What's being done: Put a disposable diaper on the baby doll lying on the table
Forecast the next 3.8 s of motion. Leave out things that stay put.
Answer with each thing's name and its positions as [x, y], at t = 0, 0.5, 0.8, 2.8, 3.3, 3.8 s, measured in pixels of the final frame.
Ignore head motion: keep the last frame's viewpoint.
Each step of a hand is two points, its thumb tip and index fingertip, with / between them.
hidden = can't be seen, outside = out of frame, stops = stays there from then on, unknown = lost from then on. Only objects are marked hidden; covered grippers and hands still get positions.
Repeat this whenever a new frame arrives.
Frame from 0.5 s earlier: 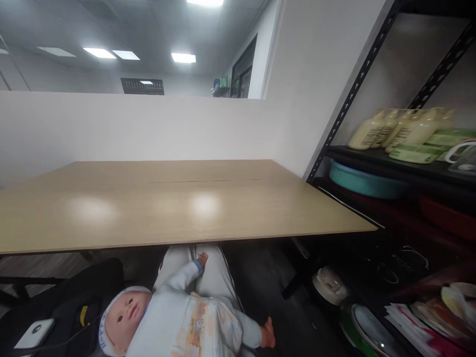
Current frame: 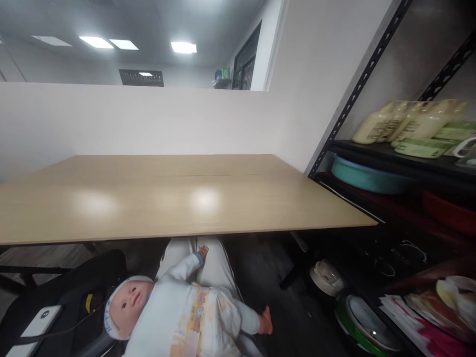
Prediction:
baby doll in white outfit: [180, 315] [177, 312] [175, 308] [176, 341] [170, 330] [159, 335]
white disposable diaper: [213, 319] [212, 336] [212, 331] hidden [228, 294] [213, 296]

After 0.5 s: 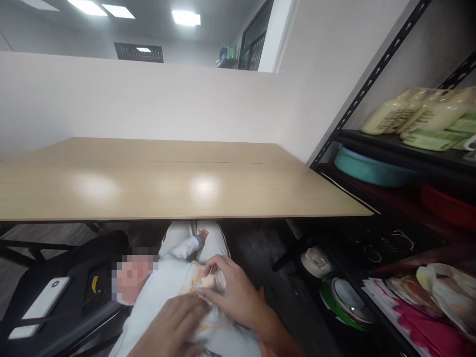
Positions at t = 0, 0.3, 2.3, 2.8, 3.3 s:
baby doll in white outfit: [178, 284] [176, 282] [178, 308] [171, 299] [162, 303]
white disposable diaper: [209, 305] [208, 302] hidden [224, 272] [210, 274]
right hand: [199, 294]/[203, 279] [203, 268]/[201, 269] unknown

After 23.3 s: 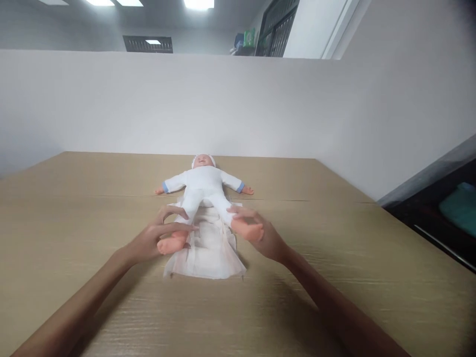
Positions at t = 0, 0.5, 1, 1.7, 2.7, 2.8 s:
white disposable diaper: [206, 243] [206, 243] [206, 243] [208, 231] [208, 205] [208, 210]
left hand: [184, 242]/[194, 231] [176, 251]/[182, 242] [175, 254]/[187, 245] [195, 254]/[195, 237] [192, 191]/[195, 192] [189, 193]/[193, 196]
right hand: [241, 229]/[234, 218] [248, 241]/[233, 240] [247, 242]/[230, 241] [230, 231]/[223, 226] [227, 192]/[224, 192] [229, 195]/[225, 199]

